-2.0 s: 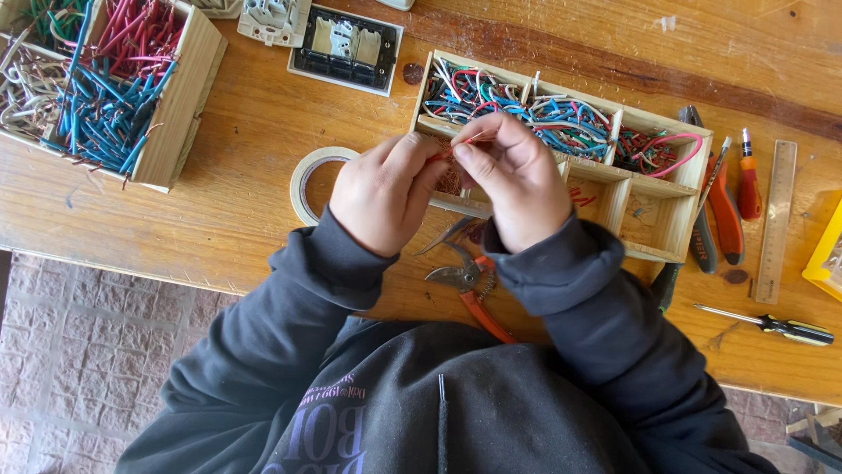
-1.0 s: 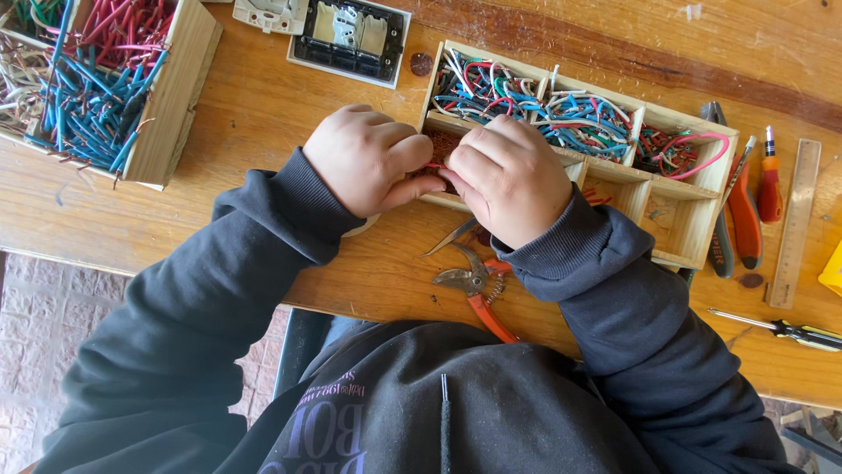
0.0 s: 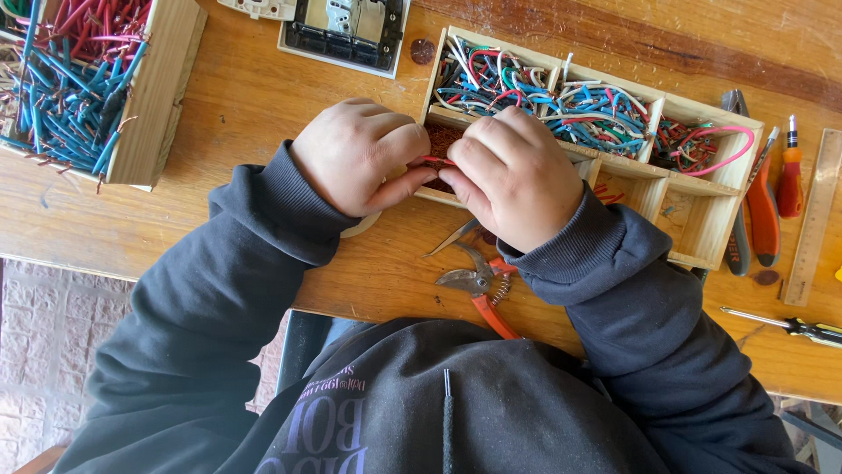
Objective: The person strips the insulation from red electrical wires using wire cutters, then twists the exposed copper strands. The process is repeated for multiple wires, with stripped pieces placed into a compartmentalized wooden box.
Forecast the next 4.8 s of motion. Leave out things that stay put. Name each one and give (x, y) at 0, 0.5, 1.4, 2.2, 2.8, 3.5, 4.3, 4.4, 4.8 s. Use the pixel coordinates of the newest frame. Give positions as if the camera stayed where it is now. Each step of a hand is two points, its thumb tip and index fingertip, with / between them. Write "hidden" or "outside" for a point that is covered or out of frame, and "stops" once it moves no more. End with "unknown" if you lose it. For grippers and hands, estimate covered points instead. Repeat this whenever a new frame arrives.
red wire with copper strands: (433, 161) (433, 171) (427, 165) (395, 137) (425, 117) (421, 125) (440, 127) (440, 132) (444, 138)
short red insulation piece: hidden hidden hidden (455, 158) (463, 161) (457, 153) (520, 144) (519, 150) (527, 199)
left hand: (438, 171)/(422, 154) (451, 178)/(407, 166) (449, 176)/(386, 166) (441, 164)/(353, 143) (451, 168)/(434, 114) (440, 145)/(436, 143) (446, 150)/(443, 147) stops
right hand: (446, 164)/(455, 160) (450, 168)/(460, 177) (456, 160)/(462, 175) (458, 153)/(470, 163) (465, 160)/(481, 169) (454, 172)/(473, 135) (533, 145)/(523, 143) (535, 154)/(522, 144) (536, 193)/(523, 193)

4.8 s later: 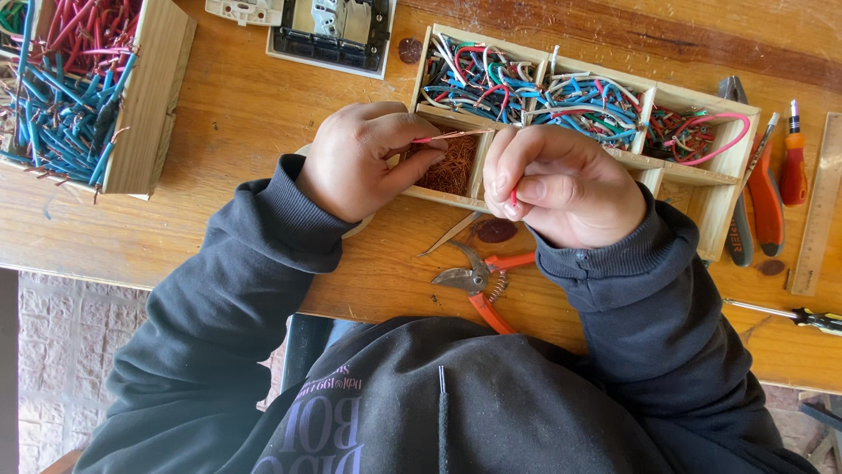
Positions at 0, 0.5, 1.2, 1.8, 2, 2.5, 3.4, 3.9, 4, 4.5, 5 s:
red wire with copper strands: (434, 137) (433, 129) (462, 130) (417, 138) (412, 140) (434, 139) (437, 182) (437, 173) (437, 170) stops
orange-handled cutters: (479, 279) (479, 279) (479, 279) (481, 280) (481, 287) (496, 251) (467, 239) (458, 231) (456, 229) (452, 221) (448, 224)
short red insulation piece: (513, 196) (551, 188) hidden hidden hidden hidden hidden hidden hidden hidden hidden
left hand: (443, 149)/(438, 143) (404, 139)/(408, 135) (443, 146)/(451, 137) (411, 140)/(409, 135) (400, 136)/(405, 138) (398, 149)/(427, 149) (419, 183)/(416, 182) (418, 187)/(414, 186) (414, 185)/(413, 183) (414, 176)/(411, 178) (418, 177)/(412, 173)
right hand: (522, 190)/(509, 190) (565, 186)/(556, 181) (494, 285)/(516, 256) (504, 340)/(502, 253) (512, 339)/(504, 268) (515, 300)/(471, 269) (461, 274)/(454, 257) (449, 262)/(446, 252) (444, 263)/(439, 258) (442, 257)/(428, 234) (439, 259)/(427, 236)

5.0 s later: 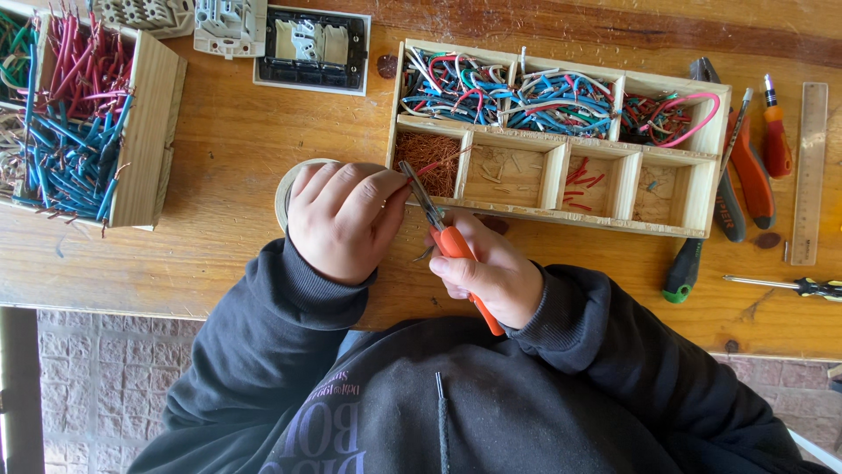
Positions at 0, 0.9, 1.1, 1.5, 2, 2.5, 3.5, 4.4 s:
orange-handled cutters: (442, 228) (443, 232) (443, 232) (445, 227) (445, 230) (445, 229) (446, 230) (455, 268)
left hand: (407, 185)/(400, 182) (395, 189)/(388, 191) (396, 188)/(389, 191) (403, 186)/(391, 188) (400, 189)/(391, 190) (398, 188)/(391, 190) (396, 187)/(395, 188) (391, 179)/(386, 181)
right hand: (436, 263)/(423, 242) (437, 274)/(420, 239) (437, 270)/(420, 237) (436, 265)/(424, 239) (438, 267)/(426, 241) (439, 267)/(427, 241) (442, 271)/(427, 242) (444, 318)/(440, 247)

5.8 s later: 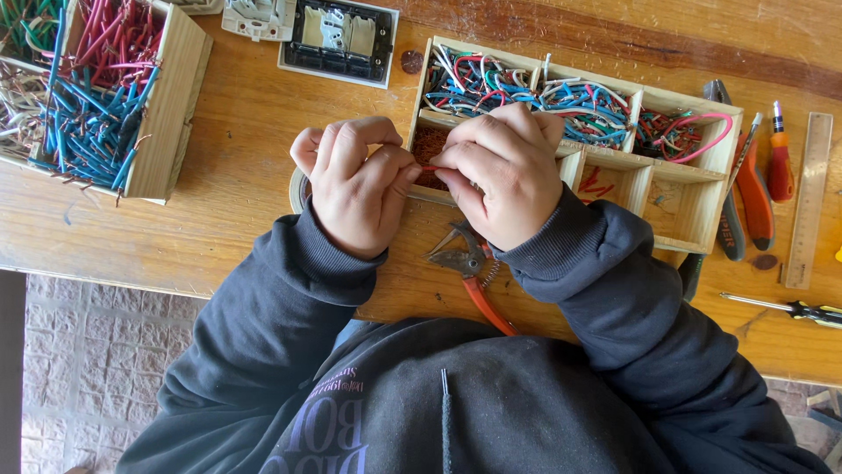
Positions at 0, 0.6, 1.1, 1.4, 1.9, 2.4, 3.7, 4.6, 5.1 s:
red wire with copper strands: (428, 169) (427, 164) (426, 162) (423, 161) (420, 160) (411, 148) stops
left hand: (419, 163)/(403, 171) (416, 152)/(392, 166) (412, 149)/(388, 168) (411, 147)/(385, 162) (400, 144)/(381, 158) (401, 170)/(386, 113) (404, 125)/(401, 134) (403, 126)/(399, 137) (396, 124)/(394, 138)
right hand: (433, 161)/(446, 166) (440, 156)/(448, 166) (440, 157)/(451, 166) (441, 155)/(451, 166) (438, 161)/(445, 166) (441, 156)/(449, 162) (434, 155)/(444, 159) (449, 167)/(461, 173) (449, 169)/(463, 176)

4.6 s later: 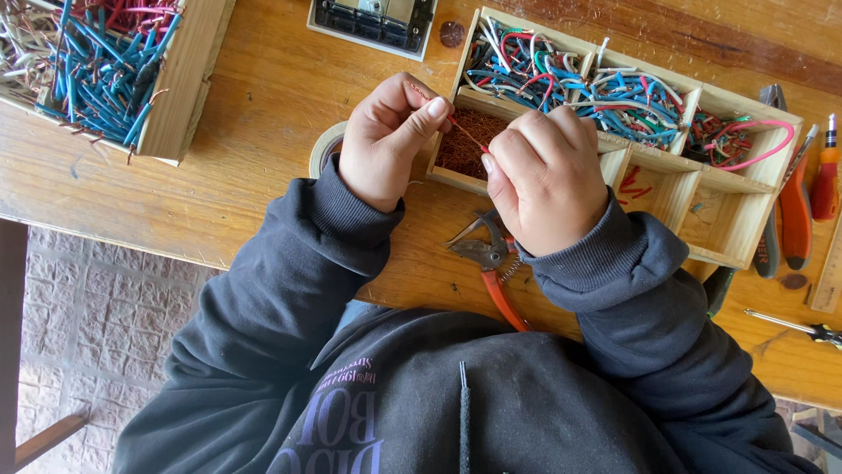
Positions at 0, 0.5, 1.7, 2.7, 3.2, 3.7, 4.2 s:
red wire with copper strands: (457, 125) (455, 126) (445, 120) (377, 64) (347, 98) (343, 124) (345, 122)
short red wire piece: hidden hidden (490, 158) (512, 153) (512, 150) stops
left hand: (445, 104)/(438, 116) (436, 101)/(431, 116) (424, 95)/(412, 111) (350, 45)/(357, 59) (337, 91)/(347, 86) (344, 132)/(319, 101) (329, 115)/(278, 59)
right hand: (489, 153)/(501, 161) (489, 155)/(503, 164) (499, 157)/(514, 171) (520, 153)/(530, 173) (511, 155)/(526, 164) (508, 152)/(517, 167) (512, 151)/(515, 165)

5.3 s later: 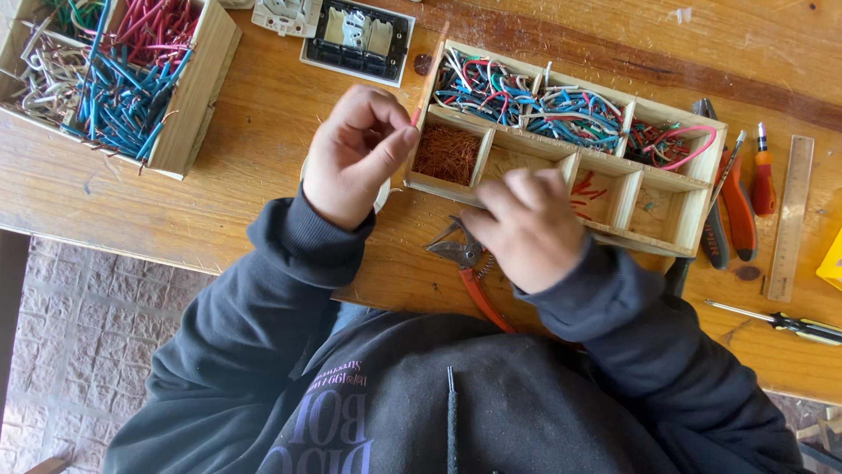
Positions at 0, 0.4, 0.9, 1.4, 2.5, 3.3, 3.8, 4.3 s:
red wire with copper strands: (417, 115) (387, 106) (403, 126) (419, 134) (451, 140) (457, 140) (450, 135) (448, 142)
dark metal tweezers: (450, 229) (450, 229) (429, 254) (411, 244) (486, 144) (492, 142) (475, 143) (474, 142)
left hand: (414, 130)/(403, 135) (385, 121)/(379, 128) (403, 141)/(393, 145) (418, 147)/(403, 147) (446, 155)/(431, 153) (458, 137)/(437, 152) (445, 130)/(436, 143) (452, 134)/(440, 147)
right hand: (469, 221)/(466, 215) (446, 231)/(453, 224) (438, 224)/(441, 229) (422, 219)/(428, 229) (495, 145)/(478, 143) (491, 139)/(490, 156) (481, 148)/(462, 132) (479, 146)/(471, 141)

